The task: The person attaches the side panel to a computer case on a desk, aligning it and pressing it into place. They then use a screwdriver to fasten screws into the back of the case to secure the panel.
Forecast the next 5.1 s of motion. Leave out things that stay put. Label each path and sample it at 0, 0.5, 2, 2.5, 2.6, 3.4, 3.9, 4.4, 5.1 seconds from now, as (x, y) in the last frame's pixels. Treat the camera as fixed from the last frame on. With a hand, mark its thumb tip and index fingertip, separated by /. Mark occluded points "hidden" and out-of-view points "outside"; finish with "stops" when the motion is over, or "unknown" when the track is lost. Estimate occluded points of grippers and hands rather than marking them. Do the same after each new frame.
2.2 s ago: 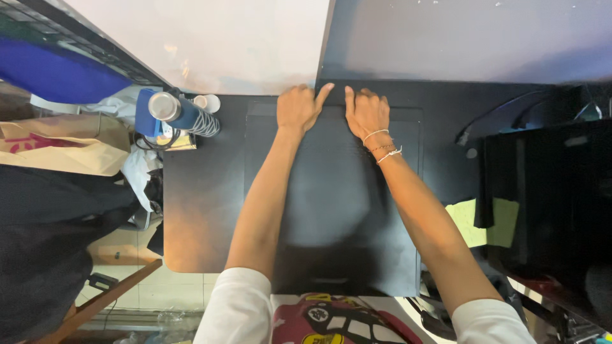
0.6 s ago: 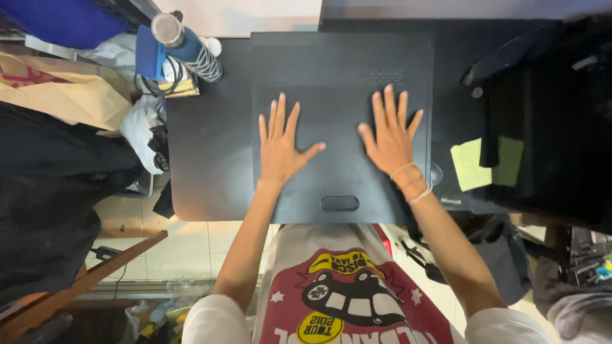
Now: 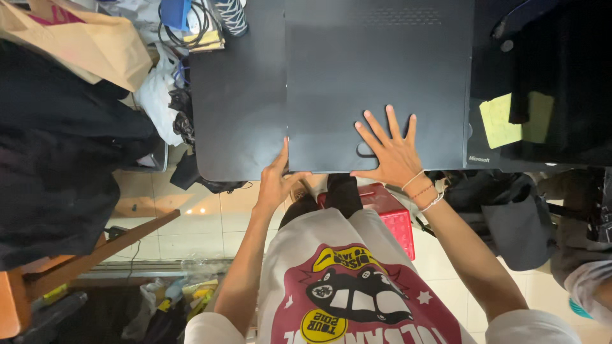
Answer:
black computer case: (377, 81) (377, 81) (384, 70) (377, 70) (373, 71) (363, 66) (389, 62) (395, 59) (363, 35)
black vented side panel: (377, 81) (378, 89) (400, 41) (382, 48) (377, 53) (327, 74) (343, 68) (315, 65) (289, 68)
left hand: (310, 180)/(286, 142) (310, 176)/(300, 148) (302, 111)/(283, 90) (274, 136)/(254, 121) (267, 144)/(247, 130) (262, 169)/(246, 156) (275, 165)/(261, 150) (296, 161)/(286, 149) (331, 190)/(296, 142)
right hand: (353, 182)/(356, 129) (416, 173)/(463, 138) (471, 105)/(510, 101) (457, 111)/(496, 123) (445, 117)/(488, 132) (367, 185)/(364, 191) (358, 189)/(355, 197) (306, 167)/(310, 175) (324, 189)/(296, 144)

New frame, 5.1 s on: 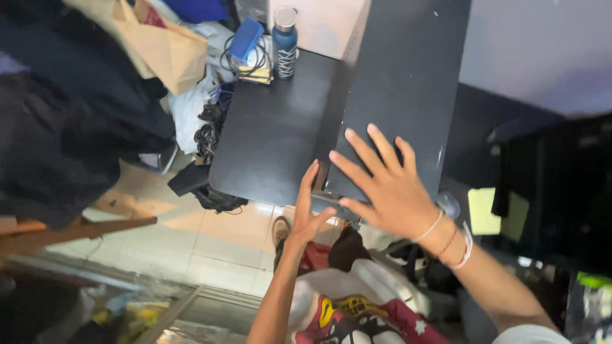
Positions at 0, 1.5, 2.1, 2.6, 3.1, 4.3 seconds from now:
black computer case: (394, 105) (397, 212) (405, 233) (408, 222) (412, 226) (415, 159)
black vented side panel: (335, 110) (348, 206) (364, 243) (365, 233) (368, 237) (372, 166)
left hand: (341, 217)/(319, 170) (353, 221)/(346, 192) (363, 240)/(398, 208) (370, 224)/(389, 208) (358, 225)/(391, 223) (331, 77)/(314, 48)
right hand: (343, 207)/(333, 162) (379, 217)/(361, 194) (392, 225)/(377, 200) (386, 220)/(401, 175) (398, 223)/(411, 196) (385, 215)/(453, 222)

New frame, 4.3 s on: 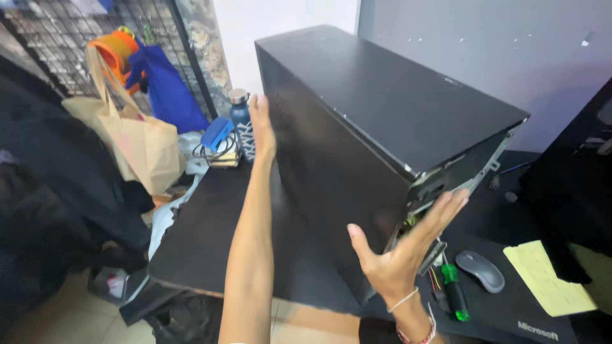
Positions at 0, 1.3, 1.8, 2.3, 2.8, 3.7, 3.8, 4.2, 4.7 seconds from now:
black computer case: (373, 153) (306, 176) (311, 166) (313, 174) (310, 186) (310, 182) (311, 180) (311, 174) (308, 170)
black vented side panel: (325, 177) (303, 195) (320, 195) (319, 198) (316, 212) (318, 210) (319, 208) (319, 201) (317, 190)
left hand: (261, 95)/(252, 90) (168, 203)/(165, 205) (192, 227)/(161, 201) (198, 233)/(169, 209) (165, 190)/(109, 137) (173, 178)/(123, 144) (176, 171)/(125, 143) (173, 164)/(126, 145) (231, 254)/(182, 208)
right hand: (352, 230)/(448, 201) (399, 176)/(404, 157) (423, 153)/(432, 157) (424, 151)/(437, 176) (440, 146)/(449, 168) (423, 112)/(429, 93) (427, 114)/(424, 93) (438, 92)/(426, 92) (429, 127)/(415, 109)

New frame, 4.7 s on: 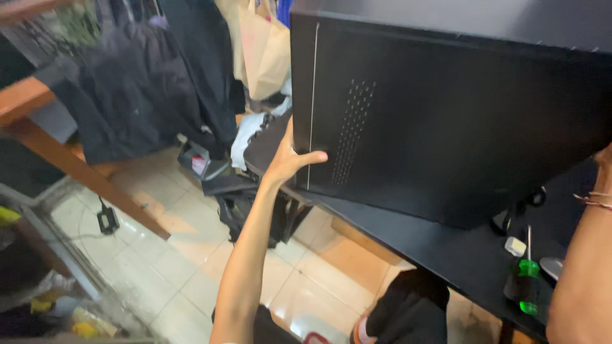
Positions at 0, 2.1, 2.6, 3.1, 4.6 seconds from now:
black computer case: (435, 105) (460, 95) (437, 111) (439, 111) (484, 130)
black vented side panel: (435, 129) (452, 125) (436, 127) (433, 130) (439, 156)
left hand: (330, 158)/(298, 104) (347, 45)/(317, 6) (337, 143)/(288, 88) (327, 172)/(308, 146) (494, 239)/(499, 193)

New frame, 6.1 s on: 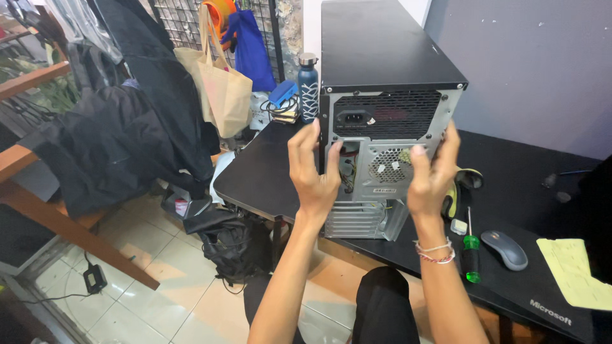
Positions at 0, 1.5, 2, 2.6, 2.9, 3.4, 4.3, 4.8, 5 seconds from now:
black computer case: (378, 119) (374, 111) (371, 112) (377, 132) (379, 154) (381, 168) stops
black vented side panel: (322, 124) (320, 123) (319, 123) (323, 142) (326, 157) (328, 173) stops
left hand: (339, 149)/(317, 129) (331, 105)/(338, 82) (305, 102)/(332, 76) (311, 206)/(319, 192) (323, 236)/(322, 219) (330, 243)/(321, 224) (335, 247)/(323, 223) (341, 246)/(321, 225) (341, 246)/(322, 225)
right hand: (413, 153)/(446, 124) (329, 128)/(352, 81) (322, 131)/(353, 82) (346, 158)/(375, 114) (358, 214)/(364, 200) (351, 222)/(348, 208) (403, 204)/(429, 175) (394, 201)/(413, 172) (394, 201)/(405, 176)

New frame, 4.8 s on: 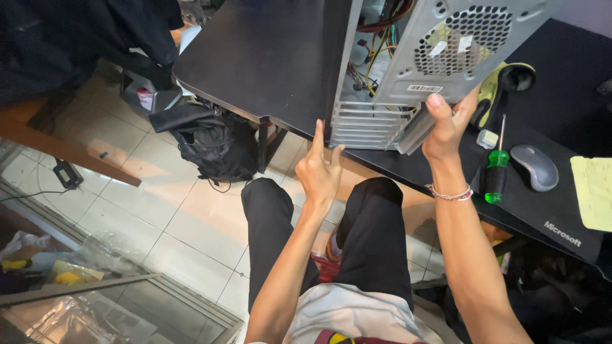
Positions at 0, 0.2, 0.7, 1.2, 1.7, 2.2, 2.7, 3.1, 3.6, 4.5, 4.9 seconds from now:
black computer case: (421, 53) (421, 50) (425, 28) outside outside outside outside outside outside outside outside
black vented side panel: (337, 57) (338, 54) (339, 27) (339, 27) outside outside outside outside outside outside outside
left hand: (341, 153)/(319, 128) (341, 154)/(320, 127) (348, 155)/(318, 127) outside unknown
right hand: (430, 98)/(470, 53) (432, 98)/(457, 59) (433, 102)/(450, 63) outside outside outside outside outside outside outside outside

